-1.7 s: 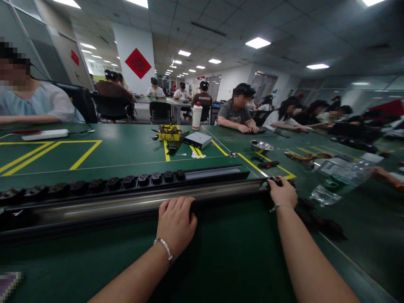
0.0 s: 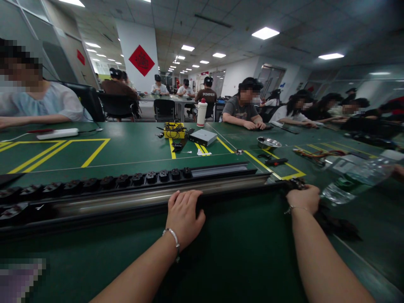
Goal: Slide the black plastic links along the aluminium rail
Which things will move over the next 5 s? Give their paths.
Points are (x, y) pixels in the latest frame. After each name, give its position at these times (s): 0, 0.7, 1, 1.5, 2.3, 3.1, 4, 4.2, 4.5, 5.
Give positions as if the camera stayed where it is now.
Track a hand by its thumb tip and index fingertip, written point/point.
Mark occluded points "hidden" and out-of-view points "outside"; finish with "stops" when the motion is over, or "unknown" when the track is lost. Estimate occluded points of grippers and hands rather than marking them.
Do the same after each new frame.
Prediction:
left hand: (200, 210)/(203, 194) (196, 206)/(202, 189) (196, 205)/(200, 187) (65, 197)/(32, 194) (69, 207)/(55, 210) (64, 208)/(57, 208) (64, 208)/(62, 205) stops

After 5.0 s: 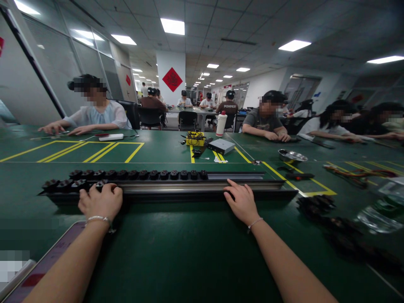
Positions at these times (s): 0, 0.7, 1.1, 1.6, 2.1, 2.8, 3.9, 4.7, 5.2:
black plastic link: (103, 185) (105, 185) (106, 186) (108, 185) (109, 185) (110, 186) (111, 186) stops
left hand: (118, 187)/(115, 185) (118, 188)/(118, 189) (117, 187)/(118, 189) (117, 188)/(118, 190) (120, 188)/(120, 190) (119, 188)/(120, 189) (121, 188)/(123, 191) (123, 188)/(121, 193) (121, 185)/(104, 178)
right hand: (226, 193)/(224, 192) (226, 193)/(224, 191) (226, 193)/(224, 191) (226, 193)/(224, 191) (226, 193)/(224, 191) (226, 193)/(224, 191) (224, 196)/(222, 187) (211, 206)/(206, 188) (209, 197)/(207, 190)

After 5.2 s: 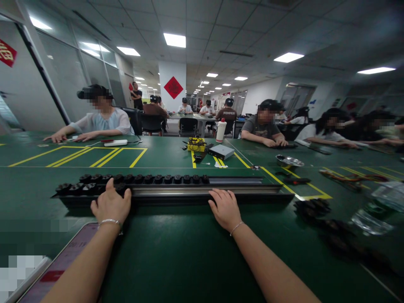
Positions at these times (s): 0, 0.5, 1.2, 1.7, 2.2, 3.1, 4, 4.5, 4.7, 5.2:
left hand: (128, 188)/(112, 182) (127, 190)/(113, 192) (128, 191)/(116, 192) (130, 191)/(117, 192) (130, 191)/(119, 193) (131, 191)/(120, 193) (133, 190)/(123, 193) stops

